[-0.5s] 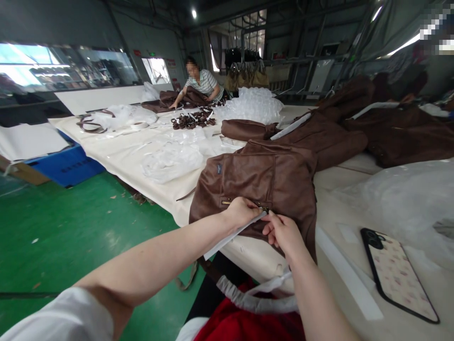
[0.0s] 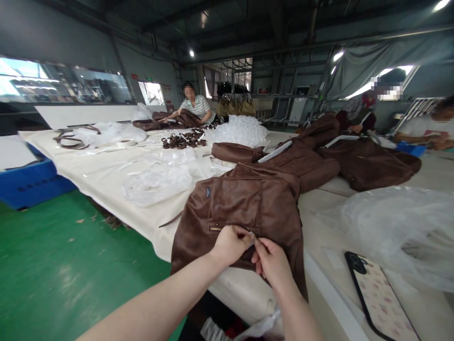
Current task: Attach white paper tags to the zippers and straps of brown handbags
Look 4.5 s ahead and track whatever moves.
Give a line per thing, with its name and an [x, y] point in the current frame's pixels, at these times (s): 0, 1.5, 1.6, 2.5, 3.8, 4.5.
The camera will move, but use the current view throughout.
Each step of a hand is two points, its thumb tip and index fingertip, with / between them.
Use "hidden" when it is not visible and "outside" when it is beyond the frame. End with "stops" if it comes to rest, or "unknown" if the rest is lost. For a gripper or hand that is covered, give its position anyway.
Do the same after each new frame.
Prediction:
white paper strip: [250, 236] [249, 243] [248, 242] hidden [245, 256] [245, 257]
left hand: [251, 234]/[252, 245] [243, 245]/[247, 256] [244, 244]/[247, 252] unknown
right hand: [253, 239]/[251, 247] [279, 262]/[273, 257] [346, 288]/[334, 277] outside [248, 263]/[246, 268] [256, 252]/[251, 276]

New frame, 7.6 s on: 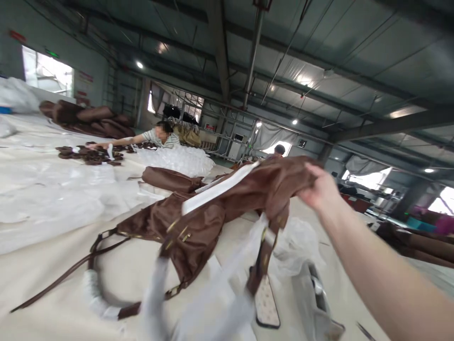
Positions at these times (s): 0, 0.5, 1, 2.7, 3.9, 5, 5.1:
brown handbag with front zip pocket: [245, 194] [312, 193] [298, 200] stops
brown handbag with wrapped strap: [181, 237] [181, 237] [181, 237] [194, 270] [174, 266] [175, 259] [175, 259]
short white paper strip: hidden [220, 283] [221, 283] hidden [181, 297] [181, 305] [182, 305]
right hand: [312, 166]/[295, 167] [237, 215]/[237, 219] [227, 295]/[225, 282] unknown

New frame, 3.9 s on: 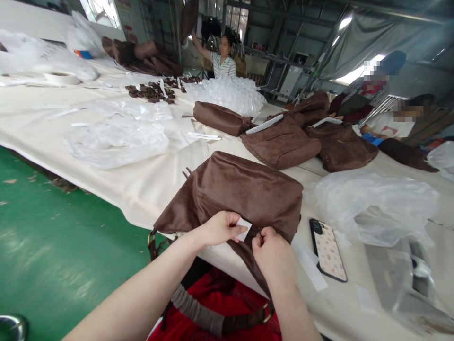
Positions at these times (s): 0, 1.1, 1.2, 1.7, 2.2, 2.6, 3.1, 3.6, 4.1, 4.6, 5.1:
left hand: [251, 231]/[244, 235] [244, 236]/[240, 244] [245, 233]/[239, 244] [249, 228]/[245, 241] [246, 227]/[245, 240] [242, 227]/[249, 230] [242, 226]/[249, 229] [243, 232]/[251, 226] [241, 233]/[245, 229] stops
right hand: [262, 236]/[260, 240] [251, 239]/[250, 243] [251, 239]/[250, 244] [252, 240]/[247, 242] [250, 230]/[246, 241] [251, 223]/[246, 232] [254, 227]/[246, 232] [248, 225]/[248, 237] [249, 226]/[246, 241] [295, 250]/[287, 245] outside/[446, 312]

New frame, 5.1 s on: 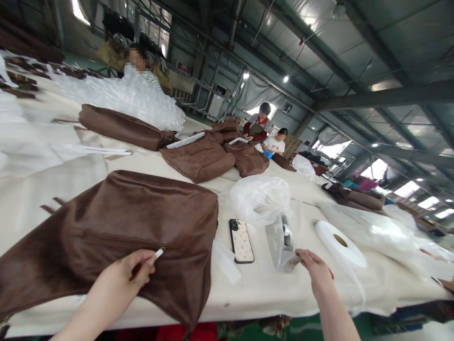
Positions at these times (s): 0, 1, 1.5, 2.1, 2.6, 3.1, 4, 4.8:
short white paper strip: [158, 254] [154, 259] [151, 261] [154, 262] [158, 262] [156, 263] [155, 268] [154, 262]
piece of clear tape: [293, 260] [239, 258] [159, 262] hidden hidden hidden hidden hidden
left hand: [153, 264]/[155, 262] [147, 265]/[156, 260] [146, 270]/[149, 254] [154, 261]/[160, 262] [150, 271]/[159, 264] [150, 278]/[161, 261] [150, 258]/[151, 271] [148, 263]/[152, 271]
right hand: [299, 250]/[296, 253] [240, 270]/[242, 270] [156, 260]/[161, 275] [151, 267]/[153, 274] [154, 264]/[152, 280] [162, 262]/[160, 272] [155, 261]/[157, 283] [151, 266]/[145, 280]

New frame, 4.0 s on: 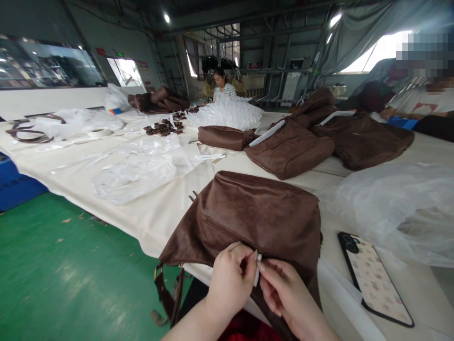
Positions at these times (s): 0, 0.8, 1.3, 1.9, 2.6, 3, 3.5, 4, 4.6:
short white paper strip: [258, 267] [255, 259] [255, 260] [256, 263] [251, 259] [257, 263] [266, 256] [273, 251] hidden
left hand: [252, 254]/[254, 268] [251, 260]/[255, 268] [249, 298]/[258, 263] [250, 265]/[258, 272] [248, 261]/[251, 279] [250, 259]/[250, 263] [266, 248]/[265, 248] [268, 250]/[268, 245] [269, 243]/[272, 230]
right hand: [257, 261]/[261, 283] [253, 262]/[249, 272] [255, 264]/[250, 271] [252, 269]/[247, 267] [258, 267]/[253, 261] [252, 267]/[253, 282] [280, 259]/[274, 263] [279, 255]/[280, 266] [277, 261]/[279, 272]

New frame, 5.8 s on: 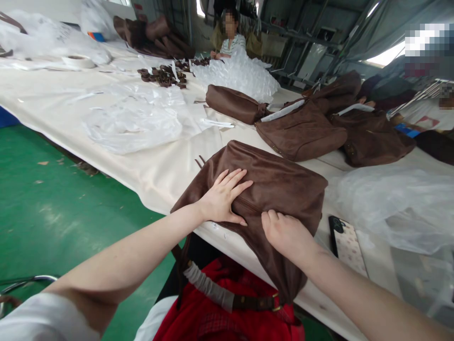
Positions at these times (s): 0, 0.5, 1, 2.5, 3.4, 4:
long white paper strip: hidden hidden hidden [237, 280] [114, 279] outside
right hand: [271, 222]/[268, 225] [295, 236]/[295, 241] [404, 282]/[400, 292] [253, 286]/[252, 295] [185, 266]/[186, 269] [218, 240]/[218, 241]

